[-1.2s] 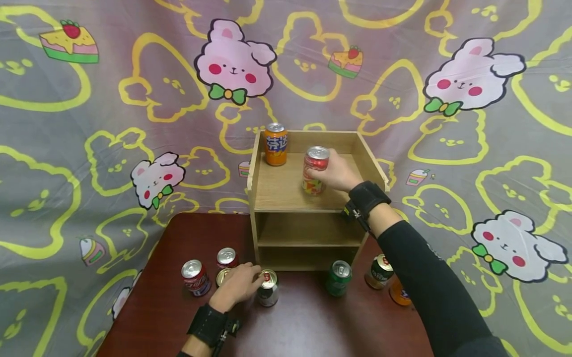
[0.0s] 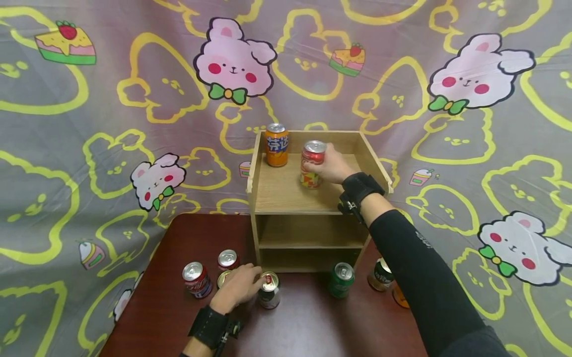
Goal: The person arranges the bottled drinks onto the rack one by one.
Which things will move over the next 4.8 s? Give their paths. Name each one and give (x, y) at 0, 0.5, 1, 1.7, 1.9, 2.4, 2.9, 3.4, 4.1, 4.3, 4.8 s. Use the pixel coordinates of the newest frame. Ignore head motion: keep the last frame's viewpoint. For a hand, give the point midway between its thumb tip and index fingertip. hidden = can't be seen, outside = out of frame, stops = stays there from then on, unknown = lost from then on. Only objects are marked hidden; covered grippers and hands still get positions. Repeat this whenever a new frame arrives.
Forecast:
red and yellow Coca-Cola can: (313, 165) (311, 160) (310, 157) (309, 152) stops
left hand: (262, 279) (261, 280) (257, 279) (251, 278) (253, 277) (252, 278) (251, 276) stops
right hand: (310, 158) (310, 154) (310, 152) (308, 145) (308, 145) (312, 140) (312, 139) (312, 137) (307, 130) stops

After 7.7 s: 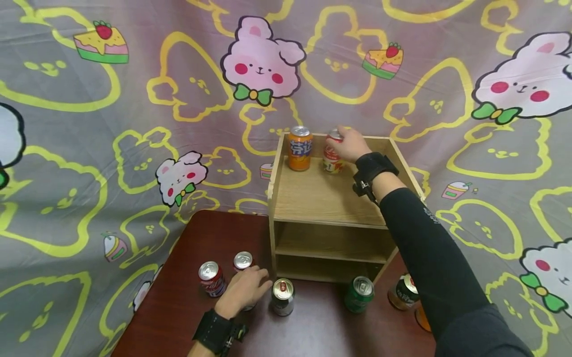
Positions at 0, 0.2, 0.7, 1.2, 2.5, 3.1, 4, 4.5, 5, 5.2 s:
left hand: (269, 281) (268, 282) (266, 281) (264, 281) (261, 281) (269, 283) (283, 288) stops
right hand: (332, 134) (333, 132) (333, 134) (332, 132) (333, 131) (340, 131) (344, 227) (353, 270) (360, 287) (363, 288)

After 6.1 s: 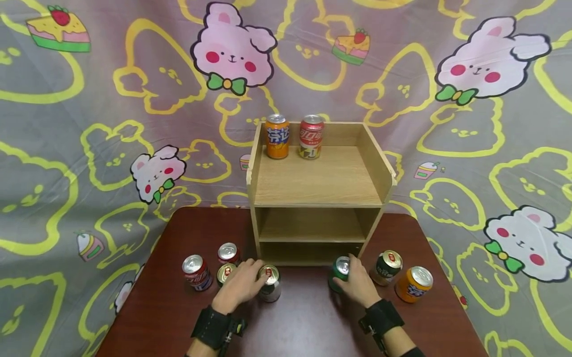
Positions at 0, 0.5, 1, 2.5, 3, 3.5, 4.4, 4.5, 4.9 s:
green Sprite can: (340, 274) (341, 275) (340, 277) (340, 270) (346, 262) (350, 255) (354, 230) (355, 227) (356, 210)
right hand: (342, 268) (342, 272) (341, 274) (339, 265) (345, 257) (350, 249) (353, 222) (353, 218) (355, 201)

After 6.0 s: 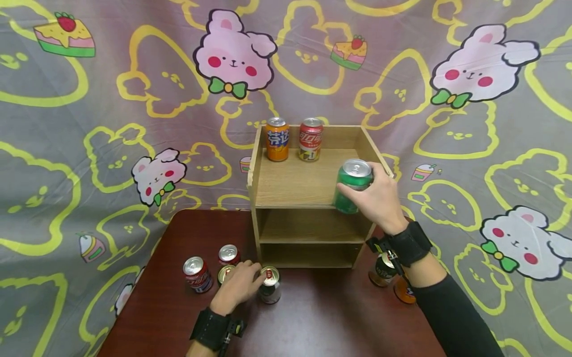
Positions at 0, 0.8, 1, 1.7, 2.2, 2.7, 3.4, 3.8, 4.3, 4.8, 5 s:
green Sprite can: (352, 186) (349, 179) (348, 176) (345, 175) (346, 174) (345, 174) (342, 173) (341, 172) (341, 171) (342, 169) (343, 167)
right hand: (351, 175) (349, 167) (347, 165) (343, 158) (345, 158) (343, 159) (340, 158) (339, 154) (337, 160) (339, 154) (340, 153)

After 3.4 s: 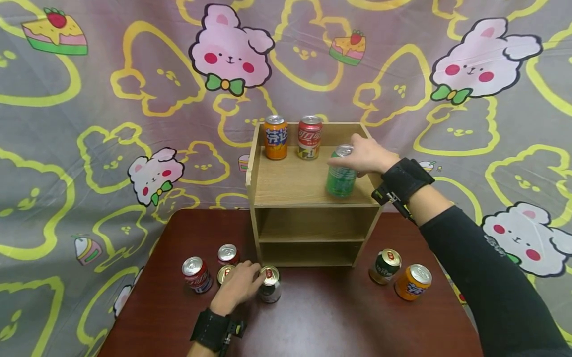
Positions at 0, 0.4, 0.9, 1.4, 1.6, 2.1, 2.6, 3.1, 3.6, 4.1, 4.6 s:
green Sprite can: (341, 172) (340, 170) (340, 170) (342, 167) (343, 165) (343, 161) (344, 156) (343, 154) (344, 152) (344, 152) (344, 146)
right hand: (339, 156) (339, 152) (336, 158) (339, 152) (339, 151) (341, 147) (342, 141) (340, 139) (339, 140) (341, 140) (342, 134)

